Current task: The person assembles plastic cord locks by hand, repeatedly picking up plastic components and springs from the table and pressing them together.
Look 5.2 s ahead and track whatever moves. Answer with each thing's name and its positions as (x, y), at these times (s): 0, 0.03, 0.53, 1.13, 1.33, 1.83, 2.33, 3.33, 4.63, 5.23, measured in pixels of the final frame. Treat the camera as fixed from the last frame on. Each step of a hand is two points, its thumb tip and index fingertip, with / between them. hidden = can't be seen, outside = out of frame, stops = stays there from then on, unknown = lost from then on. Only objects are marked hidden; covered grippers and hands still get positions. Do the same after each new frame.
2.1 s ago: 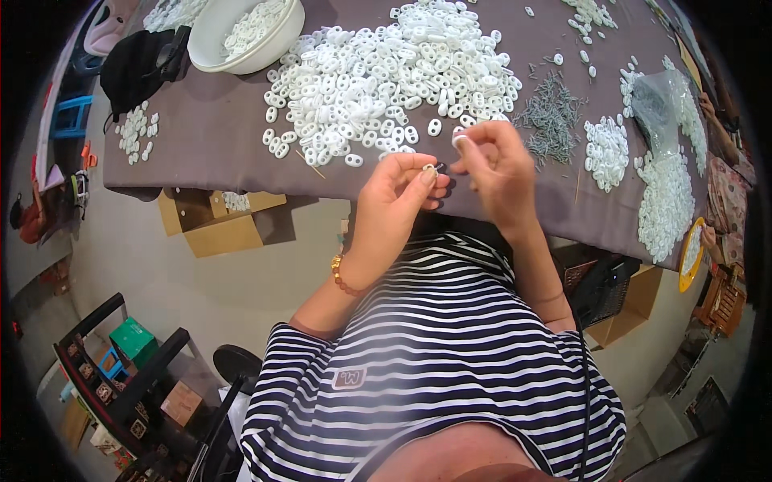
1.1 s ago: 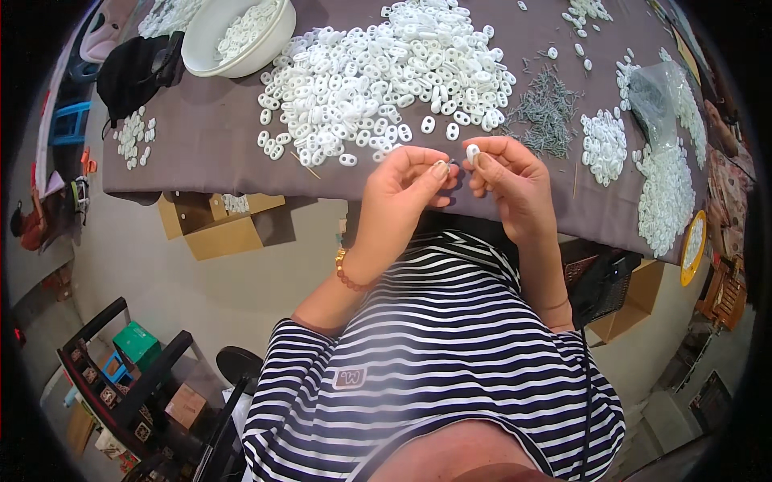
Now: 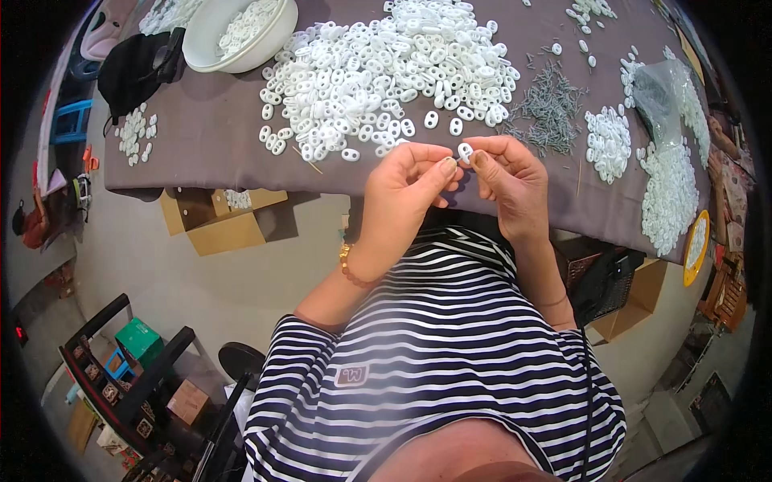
white oval cord lock shell: (466, 151) (466, 151) (459, 154) (463, 154) (463, 154) (460, 152) (454, 157) (450, 142) hidden hidden
left hand: (448, 164)/(447, 153) (448, 164)/(447, 153) (451, 161)/(448, 155) (446, 155)/(455, 149) (446, 153)/(457, 143) (449, 160)/(454, 142) (445, 163)/(448, 144) (438, 142)/(440, 130) (398, 112)/(389, 109) (455, 166)/(459, 150)
right hand: (476, 153)/(467, 142) (475, 153)/(467, 143) (469, 155)/(460, 143) (460, 175)/(465, 139) (462, 171)/(466, 139) (465, 172)/(466, 141) (456, 169)/(460, 140) (463, 157)/(471, 122) (490, 182)/(492, 157) (488, 177)/(488, 155)

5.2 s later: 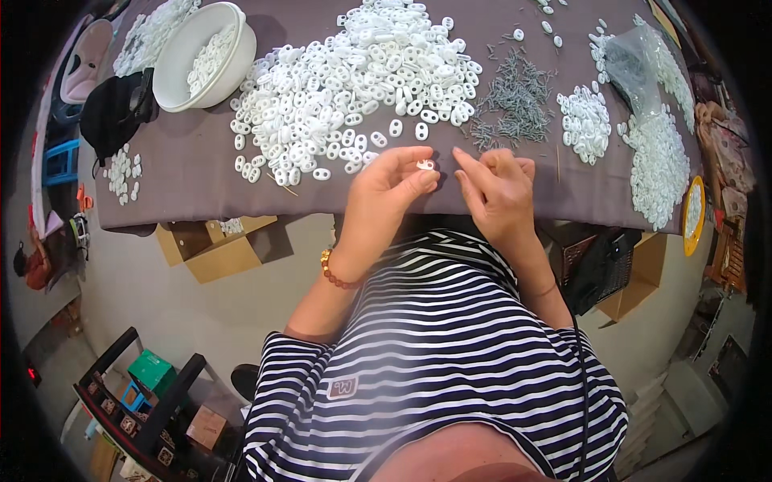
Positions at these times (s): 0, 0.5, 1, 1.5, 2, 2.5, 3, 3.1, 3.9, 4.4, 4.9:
small gray metal spring: hidden hidden (462, 136) (455, 149) (462, 158) (462, 158) (463, 154) (463, 155) (443, 166) stops
left hand: (426, 170)/(429, 154) (433, 169)/(435, 165) (434, 162)/(440, 157) (423, 160)/(426, 149) (424, 162)/(430, 153) (425, 164)/(425, 149) (415, 156)/(435, 163) (417, 158)/(436, 163) (428, 165)/(436, 156) stops
right hand: (464, 177)/(459, 155) (468, 138)/(469, 127) (468, 145)/(471, 136) (471, 167)/(463, 151) (490, 153)/(473, 126) (478, 147)/(473, 131) (471, 149)/(472, 141) (469, 148)/(472, 142) (454, 165)/(454, 162) stops

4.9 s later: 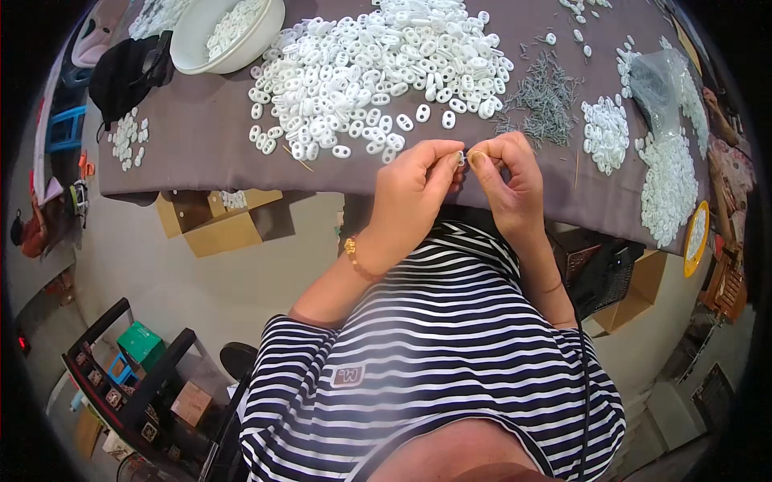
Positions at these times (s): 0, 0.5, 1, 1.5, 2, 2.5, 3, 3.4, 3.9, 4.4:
small white cord lock plunger: (461, 158) (462, 160) (464, 161) (464, 158) (448, 152) (426, 143) (436, 146) (445, 152) (446, 153) (451, 155)
small gray metal spring: (466, 158) (467, 160) (468, 158) (469, 157) (456, 149) (435, 141) (442, 141) (450, 145) (453, 148) (457, 151)
white oval cord lock shell: (449, 119) (449, 119) (449, 119) (449, 119) (449, 119) (449, 127) (470, 134) (468, 139) (465, 147) (465, 145)
left hand: (454, 159)/(460, 151) (455, 157)/(462, 150) (456, 163)/(461, 151) (457, 159)/(463, 150) (439, 154)/(444, 143) (419, 147)/(424, 135) (426, 144)/(435, 136) (434, 148)/(442, 142) (436, 149)/(442, 144) (443, 154)/(446, 150)
right hand: (476, 158)/(476, 158) (477, 157)/(477, 157) (474, 159)/(474, 161) (479, 158)/(477, 157) (472, 141)/(470, 137) (451, 129)/(456, 119) (473, 143)/(473, 126) (467, 156)/(468, 127) (468, 154)/(466, 136) (470, 146)/(463, 140)

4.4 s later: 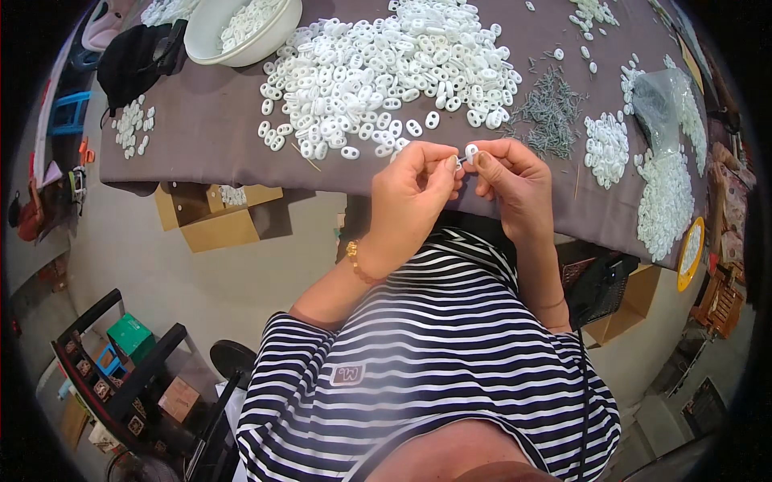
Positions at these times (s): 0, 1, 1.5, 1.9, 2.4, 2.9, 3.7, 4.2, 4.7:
left hand: (450, 161)/(452, 157) (454, 158)/(457, 156) (456, 159)/(457, 154) (455, 159)/(459, 154) (455, 160)/(460, 154) (450, 151)/(459, 150) (450, 153)/(458, 141) (450, 159)/(457, 142) (455, 160)/(457, 133)
right hand: (476, 155)/(469, 148) (477, 153)/(473, 143) (474, 157)/(473, 141) (474, 157)/(471, 144) (474, 158)/(470, 144) (467, 170)/(469, 141) (469, 169)/(475, 145) (465, 172)/(474, 145) (464, 175)/(477, 144)

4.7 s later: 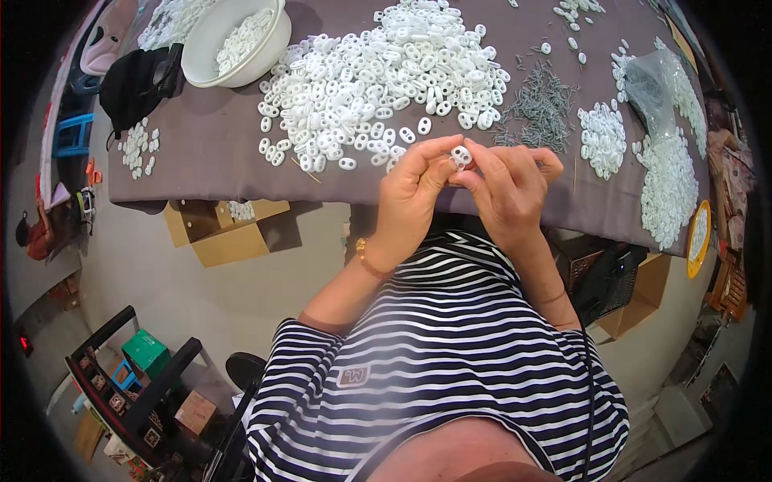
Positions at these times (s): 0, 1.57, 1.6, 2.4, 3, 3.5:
white oval cord lock shell: (461, 155) (461, 151) (461, 151) (470, 140) (458, 141) (458, 141)
right hand: (459, 177)/(467, 146) (460, 168)/(471, 144) (460, 168)/(471, 143) (479, 141)/(477, 143) (475, 150)/(473, 139) (473, 265)/(466, 262)

